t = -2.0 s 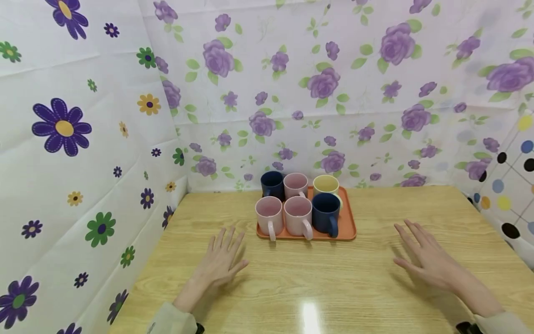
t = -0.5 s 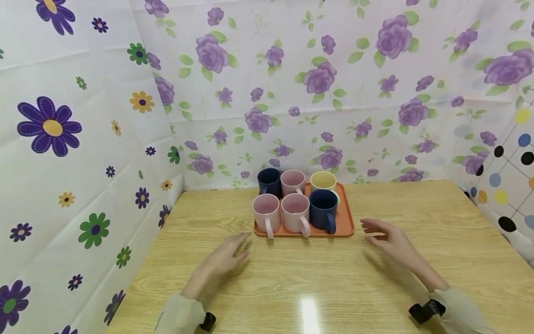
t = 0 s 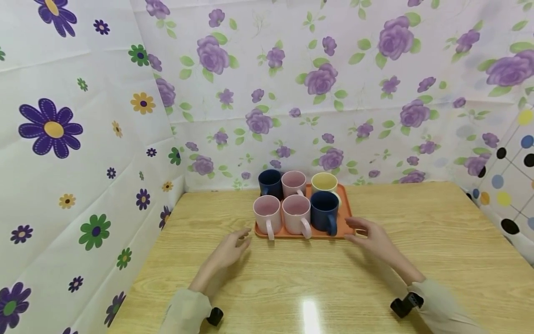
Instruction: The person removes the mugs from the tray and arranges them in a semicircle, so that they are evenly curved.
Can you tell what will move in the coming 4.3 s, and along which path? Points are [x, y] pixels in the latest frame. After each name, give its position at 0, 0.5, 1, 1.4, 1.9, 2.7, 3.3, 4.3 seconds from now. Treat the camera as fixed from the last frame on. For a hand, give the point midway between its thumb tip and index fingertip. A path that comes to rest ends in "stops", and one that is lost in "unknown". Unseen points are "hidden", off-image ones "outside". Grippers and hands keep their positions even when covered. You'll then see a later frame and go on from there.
dark blue mug: [325, 211] [325, 211] [324, 211] [326, 211] [328, 213] [332, 214] [334, 218] [326, 230]
right hand: [340, 225] [328, 224] [325, 225] [332, 221] [338, 220] [345, 220] [348, 225] [342, 236]

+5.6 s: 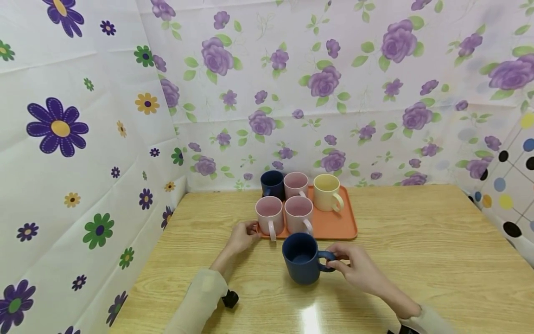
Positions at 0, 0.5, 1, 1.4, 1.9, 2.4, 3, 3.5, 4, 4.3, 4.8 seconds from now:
dark blue mug: [301, 258] [291, 269] [280, 280] [270, 294] [255, 309] [244, 316] [239, 317] stops
right hand: [321, 260] [310, 268] [299, 278] [289, 290] [277, 306] [268, 314] [264, 318] [273, 292] [290, 250] [301, 235] [303, 225]

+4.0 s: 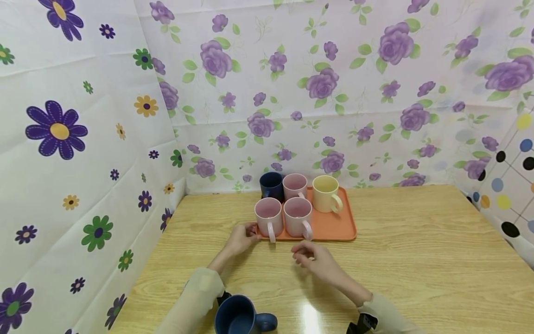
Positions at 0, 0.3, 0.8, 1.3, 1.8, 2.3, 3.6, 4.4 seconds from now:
pink mug: [298, 216] [298, 216] [297, 217] [298, 217] [298, 216] [298, 217] [299, 223] [285, 244]
right hand: [289, 251] [300, 236] [302, 227] [300, 228] [303, 230] [303, 229] [309, 233] [303, 252]

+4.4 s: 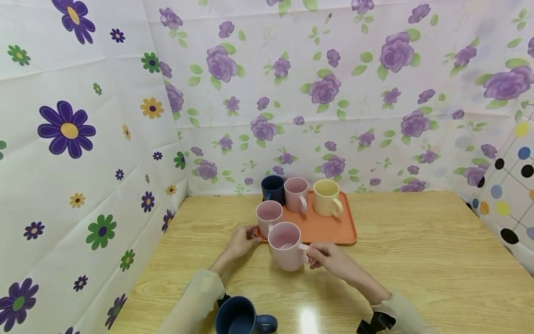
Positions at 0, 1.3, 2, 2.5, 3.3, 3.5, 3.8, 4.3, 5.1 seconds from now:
pink mug: [286, 246] [262, 277] stops
pink mug: [270, 217] [270, 217] [270, 217] [270, 217] [270, 217] [270, 217] [270, 219] [273, 220] [280, 226]
right hand: [304, 254] [282, 284] [282, 284] [284, 274] [271, 236] [268, 237] [269, 236] [275, 233] [286, 236]

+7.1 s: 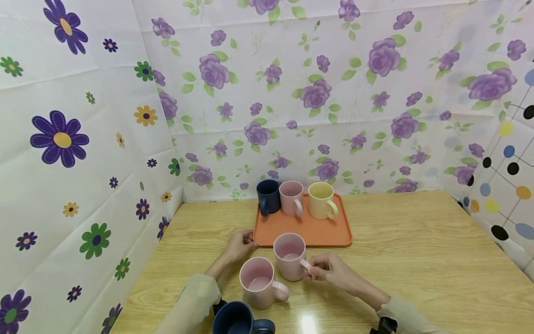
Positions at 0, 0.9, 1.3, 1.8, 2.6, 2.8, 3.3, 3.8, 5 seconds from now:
right hand: [302, 270] [303, 274] [305, 269] [312, 253] [327, 219] [329, 215] [330, 207] [327, 212] [331, 217]

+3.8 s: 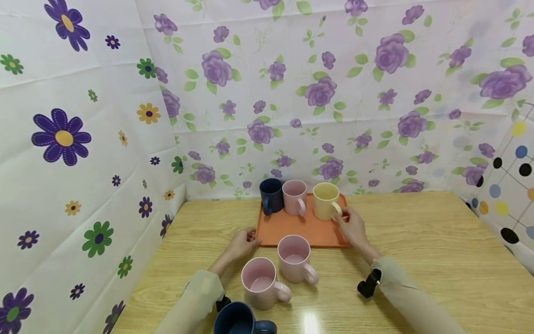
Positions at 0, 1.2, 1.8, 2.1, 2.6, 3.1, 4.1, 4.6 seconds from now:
yellow mug: [326, 201] [329, 208] [327, 218] [327, 226] [329, 239] [332, 250] [333, 258] [333, 258]
right hand: [331, 212] [335, 217] [337, 228] [339, 234] [342, 245] [349, 257] [349, 272] [348, 274]

